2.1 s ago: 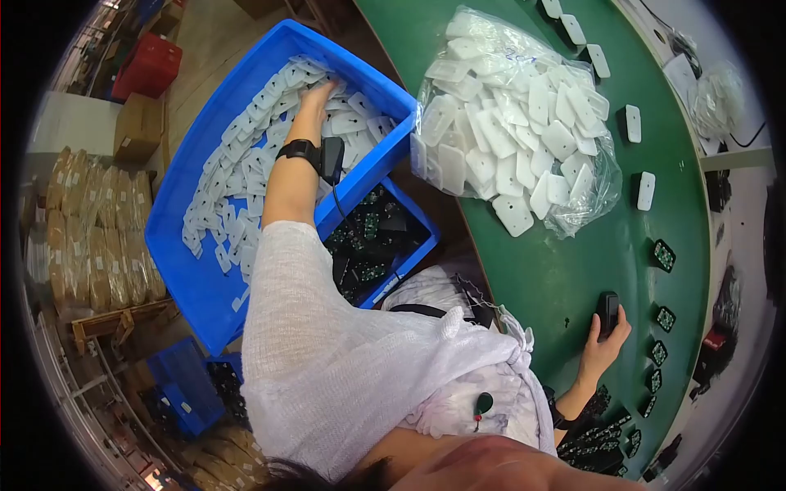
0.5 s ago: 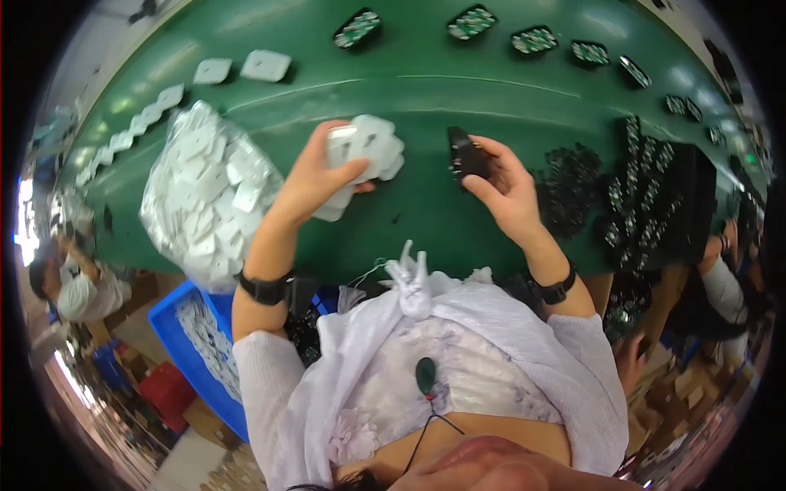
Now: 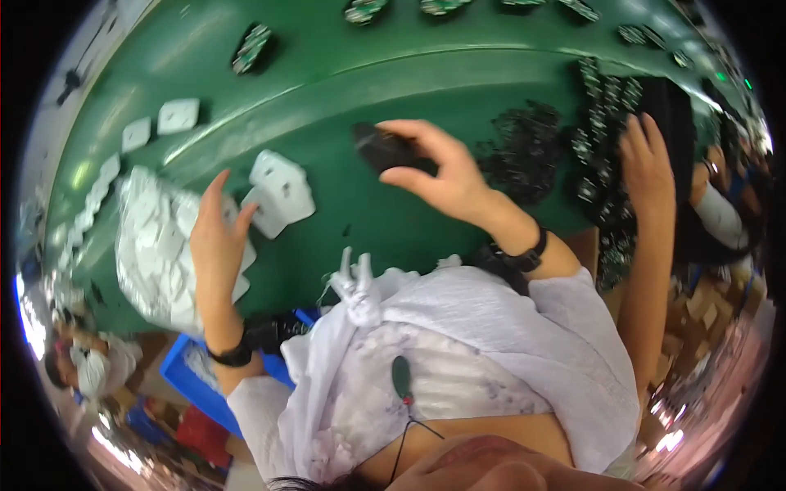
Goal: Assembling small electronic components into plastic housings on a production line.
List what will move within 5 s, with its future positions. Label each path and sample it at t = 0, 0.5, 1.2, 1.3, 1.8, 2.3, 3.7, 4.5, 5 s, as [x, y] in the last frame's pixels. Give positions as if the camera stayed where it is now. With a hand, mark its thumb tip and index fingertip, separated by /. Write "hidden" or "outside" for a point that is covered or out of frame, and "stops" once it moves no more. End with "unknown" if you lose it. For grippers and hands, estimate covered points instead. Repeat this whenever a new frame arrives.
black housing with circuit board: [388, 150] [391, 120] [387, 136] [366, 148] [354, 161] [344, 125] hidden hidden hidden
black housing with circuit board: hidden hidden hidden hidden hidden hidden [215, 58] [402, 111] [402, 129]
white plastic cover: hidden hidden [363, 154] [352, 157] [357, 147] [363, 136] hidden hidden hidden
white plastic cover: hidden hidden [272, 169] [272, 169] [272, 169] [272, 169] [272, 169] [349, 144] [373, 153]
handful of white plastic covers: [278, 193] [286, 176] hidden hidden hidden hidden hidden hidden hidden
left hand: [249, 204]/[225, 170] [322, 200]/[287, 171] [359, 171]/[354, 130] [333, 167]/[329, 130] [330, 184]/[352, 144] [356, 158]/[340, 128] [267, 197]/[238, 182] [354, 171]/[336, 131] [364, 167]/[357, 127]
right hand: [388, 177]/[383, 127] [411, 129]/[405, 100] [422, 140]/[411, 103] [406, 147]/[387, 118] [391, 162]/[364, 141] [377, 120]/[365, 89] [200, 39]/[205, 27] [421, 70]/[418, 76] [446, 130]/[417, 99]

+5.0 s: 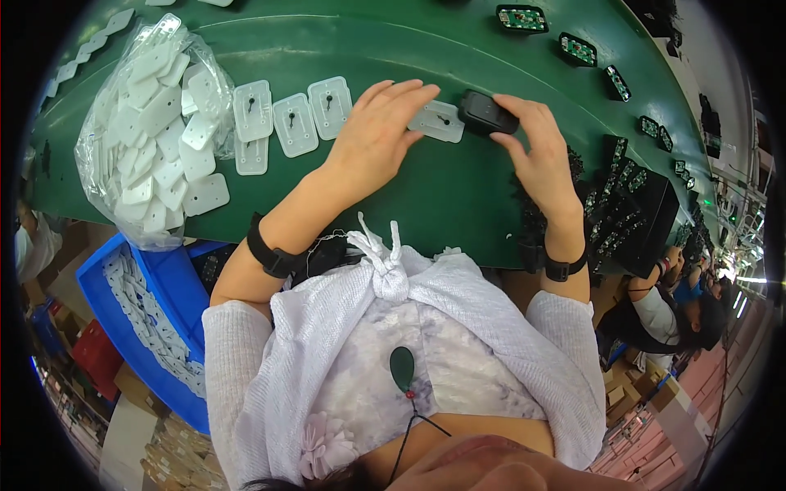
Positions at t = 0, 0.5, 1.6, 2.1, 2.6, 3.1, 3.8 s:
black housing with circuit board: [488, 113] [437, 117] outside outside outside stops
black housing with circuit board: [522, 18] [522, 18] [522, 18] [522, 18] outside [477, 57] [441, 120]
white plastic cover: [436, 120] hidden [378, 11] outside outside stops
white plastic cover: [330, 106] [330, 106] [342, 103] [365, 105] [371, 94] [404, 114] [406, 117]
left hand: [413, 129]/[435, 90] [385, 133]/[430, 104] [382, 127]/[349, 85] [391, 147]/[366, 94] [378, 140]/[378, 96] [385, 142]/[408, 100] [376, 127]/[405, 88]
right hand: [501, 134]/[498, 97] [458, 141]/[448, 104] [412, 12]/outside outside outside [483, 39]/[476, 28] [471, 137]/[456, 99]

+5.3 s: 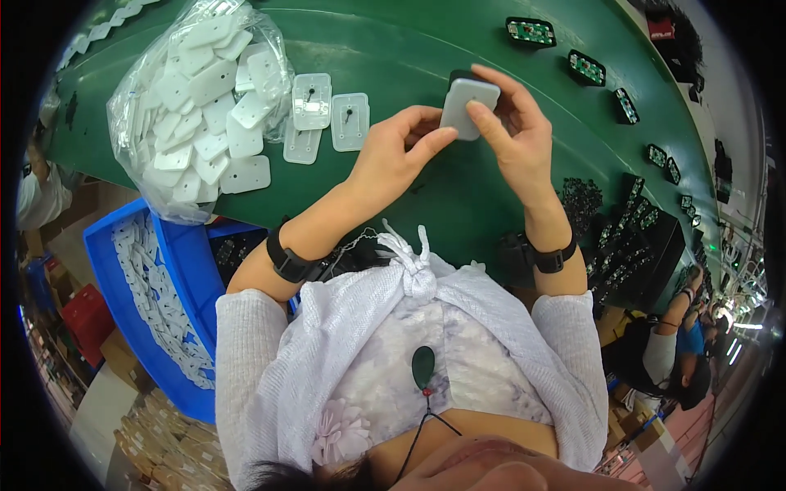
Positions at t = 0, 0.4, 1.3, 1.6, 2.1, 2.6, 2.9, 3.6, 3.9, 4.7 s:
black housing with circuit board: [470, 93] [471, 4] outside stops
black housing with circuit board: [531, 32] [531, 32] [530, 26] [520, 120] [514, 128] [465, 128] [461, 126] [473, 113] [468, 118] [453, 113]
white plastic cover: [468, 109] [470, 11] outside stops
white plastic cover: [350, 122] [357, 120] [424, 121] [457, 125] [458, 123] [459, 119] [459, 117] [460, 112] [452, 118] [448, 111]
left hand: [454, 136]/[442, 119] [380, 152]/[359, 109] [404, 143]/[421, 108] [436, 140]/[459, 110] [431, 134]/[453, 95] [414, 139]/[451, 114] [423, 148]/[447, 117] [446, 115]/[443, 90] [442, 114]/[437, 90] [443, 110]/[430, 102]
right hand: [470, 103]/[476, 67] [474, 6]/outside [514, 40]/[512, 16] [526, 84]/[524, 74] [515, 140]/[514, 108] [476, 145]/[465, 114] [474, 145]/[462, 116] [468, 116]/[465, 82] [464, 117]/[459, 88] [459, 109]/[465, 74]

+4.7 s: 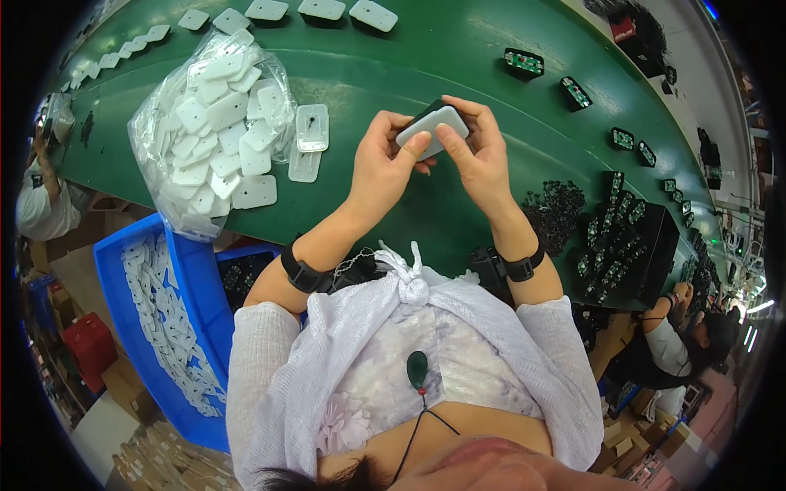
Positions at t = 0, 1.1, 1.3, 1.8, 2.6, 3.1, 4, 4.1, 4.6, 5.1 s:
black housing with circuit board: [429, 124] [415, 128] [419, 143] [402, 120] [419, 27] [401, 23] stops
black housing with circuit board: [523, 63] [523, 63] [523, 63] [523, 63] [523, 63] [508, 56] [430, 133] [429, 136] [431, 142] [433, 144]
white plastic cover: [432, 133] [419, 141] [421, 153] [409, 130] [419, 24] [402, 19] stops
white plastic cover: [312, 126] [312, 126] [312, 126] [312, 126] [322, 128] [401, 132] hidden hidden hidden hidden
left hand: [427, 131]/[417, 126] [430, 150]/[422, 113] [432, 156]/[428, 123] [421, 141]/[417, 107] [334, 150]/[316, 109] [388, 159]/[398, 110] [393, 139]/[421, 109] [391, 140]/[422, 115] [396, 152]/[426, 123] [399, 157]/[427, 124]
right hand: [440, 128]/[445, 98] [447, 123]/[437, 108] [441, 126]/[436, 118] [425, 130]/[430, 98] [408, 28]/[413, 22] [500, 74]/[500, 46] [444, 147]/[442, 118] [442, 149]/[436, 121] [444, 156]/[437, 127] [448, 155]/[438, 126]

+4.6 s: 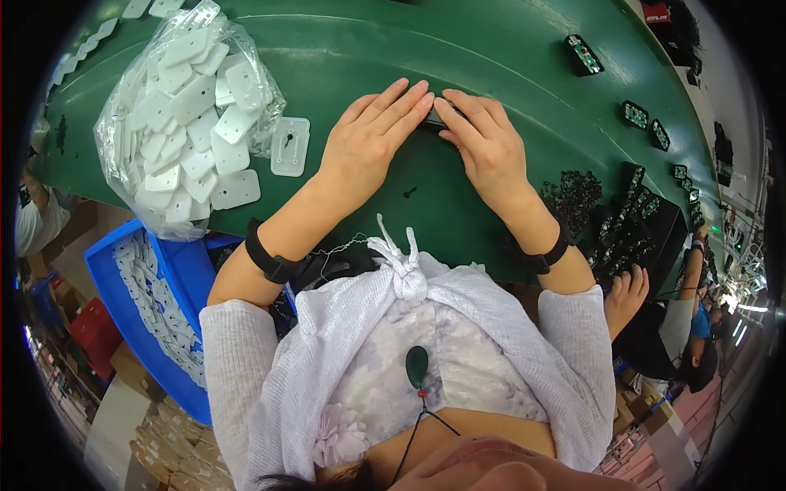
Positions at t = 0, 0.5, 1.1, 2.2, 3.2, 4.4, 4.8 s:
black housing with circuit board: [434, 117] [436, 118] [448, 83] outside stops
black housing with circuit board: hidden hidden hidden hidden [513, 125] [500, 117] [464, 130]
white plastic cover: hidden hidden [446, 98] outside stops
white plastic cover: [289, 146] [289, 146] [289, 146] [340, 144] [442, 117] [459, 127] [465, 122]
left hand: [392, 129]/[429, 96] [397, 134]/[430, 97] [433, 110]/[428, 103] [312, 155]/[356, 128] [416, 127]/[440, 92] [432, 128]/[457, 105] [410, 119]/[457, 107]
right hand: [449, 133]/[442, 102] [453, 132]/[443, 101] [447, 101]/[455, 60] [534, 27]/[548, 15] [509, 140]/[522, 113] [510, 139]/[521, 109] [469, 148]/[475, 117]

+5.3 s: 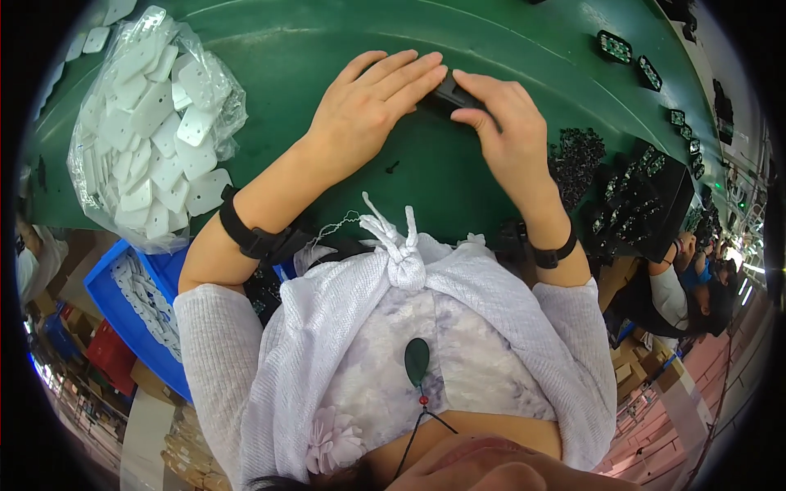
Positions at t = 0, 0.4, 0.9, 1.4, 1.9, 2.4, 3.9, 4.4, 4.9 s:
black housing with circuit board: [450, 95] [470, 61] outside outside outside stops
white plastic cover: [463, 82] [472, 75] outside outside outside stops
handful of white plastic covers: hidden hidden hidden hidden [168, 234] [158, 230] [171, 231] [171, 283] [163, 200]
left hand: [403, 98]/[444, 67] [452, 84]/[441, 70] [253, 136]/[227, 95] [140, 314]/[149, 310] [149, 231]/[167, 248] [143, 226]/[162, 231] [153, 222]/[157, 217] [151, 274]/[142, 256] [138, 198]/[133, 162]
right hand: [462, 106]/[461, 71] [467, 69]/[475, 24] outside outside outside outside outside outside [560, 30]/[546, 16]

